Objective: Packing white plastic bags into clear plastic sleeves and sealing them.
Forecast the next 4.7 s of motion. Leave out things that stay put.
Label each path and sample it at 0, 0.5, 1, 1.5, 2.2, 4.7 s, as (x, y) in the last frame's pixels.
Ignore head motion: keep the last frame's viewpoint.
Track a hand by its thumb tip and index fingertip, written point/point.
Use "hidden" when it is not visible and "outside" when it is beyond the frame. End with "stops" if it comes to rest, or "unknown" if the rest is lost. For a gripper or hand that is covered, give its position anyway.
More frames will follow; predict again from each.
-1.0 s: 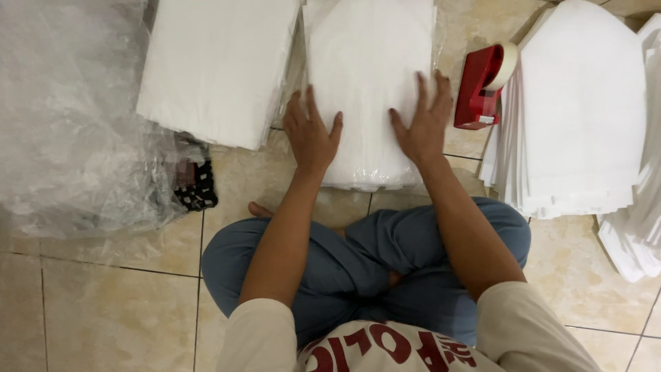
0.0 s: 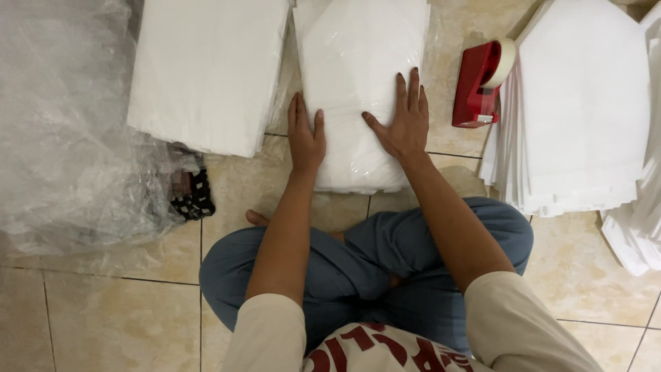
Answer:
left hand: (318, 112)/(298, 93) (318, 113)/(311, 89) (319, 113)/(310, 89) (319, 113)/(310, 90) (390, 157)/(372, 116) (388, 155)/(372, 116)
right hand: (363, 112)/(401, 73) (364, 111)/(400, 73) (373, 102)/(409, 70) stops

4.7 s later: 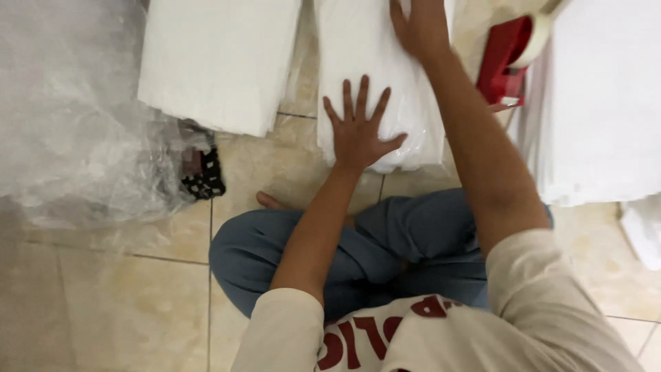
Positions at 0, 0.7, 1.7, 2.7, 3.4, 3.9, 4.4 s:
stack of white bags in clear sleeve: (382, 64) (384, 89) (375, 125) (281, 76) (236, 27) (238, 20) (292, 30)
left hand: (405, 134)/(391, 91) (347, 117)/(318, 97) (246, 195)/(276, 155) (195, 157)/(172, 151) (282, 126)/(243, 108) (250, 110)/(221, 121) (302, 123)/(269, 125)

